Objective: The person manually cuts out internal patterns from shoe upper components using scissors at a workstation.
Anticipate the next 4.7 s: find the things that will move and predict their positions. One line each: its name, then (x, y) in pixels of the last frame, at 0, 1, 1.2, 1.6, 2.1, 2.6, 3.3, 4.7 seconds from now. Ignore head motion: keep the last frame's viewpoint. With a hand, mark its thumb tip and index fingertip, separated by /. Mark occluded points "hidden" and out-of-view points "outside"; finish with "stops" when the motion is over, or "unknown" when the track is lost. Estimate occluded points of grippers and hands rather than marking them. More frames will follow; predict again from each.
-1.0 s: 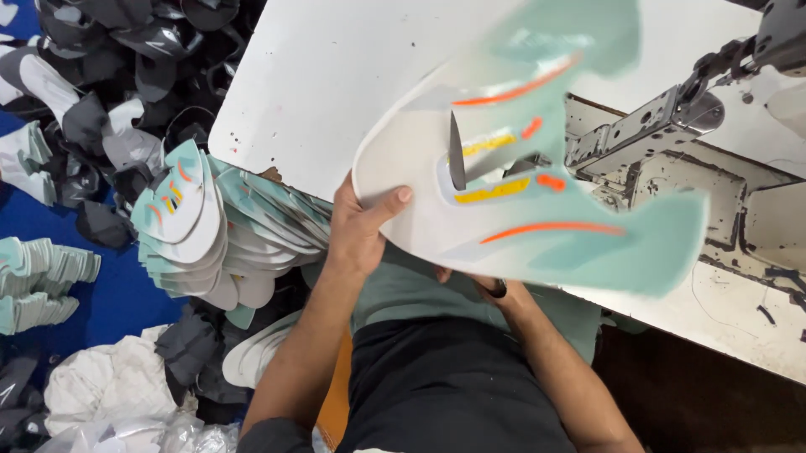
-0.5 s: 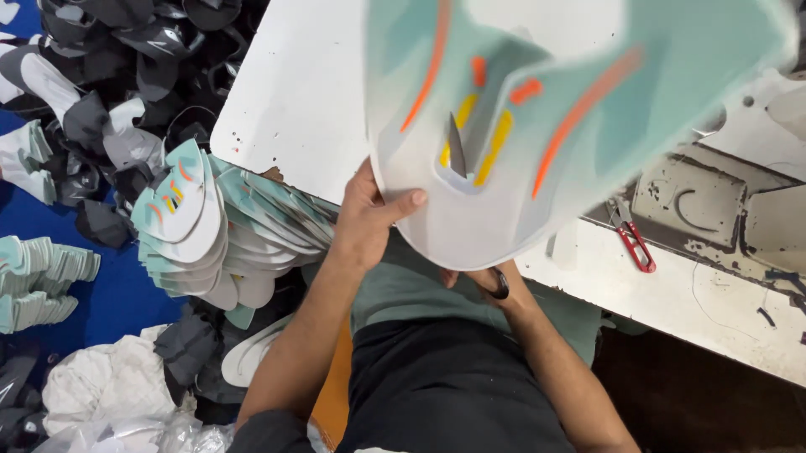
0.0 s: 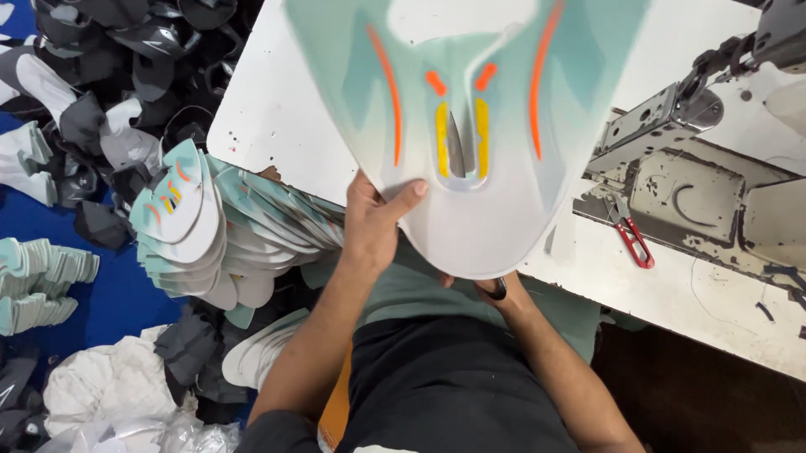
mint and white shoe upper: (463, 126) (470, 155) (463, 155) (473, 184) (468, 196) (458, 205) (173, 110) (209, 189)
large black-handled scissors: (458, 164) (465, 174) (463, 172) (468, 184) (470, 184) (471, 180) (460, 196) (693, 243)
bunch of white and mint fabric scraps: hidden hidden hidden hidden hidden (512, 128) (512, 128) (453, 148)
left hand: (424, 187)/(412, 157) (418, 185)/(417, 165) (416, 177)/(416, 160) (423, 193)/(428, 179) (418, 193)/(422, 182) (412, 191)/(415, 178) (126, 139)/(98, 125) (480, 182)/(470, 117)
right hand: (450, 263)/(446, 272) (465, 251)/(463, 227) (470, 244)/(466, 220) (474, 235)/(469, 213) (484, 238)/(478, 213) (484, 242)/(490, 212) (452, 233)/(455, 246) (657, 261)/(671, 279)

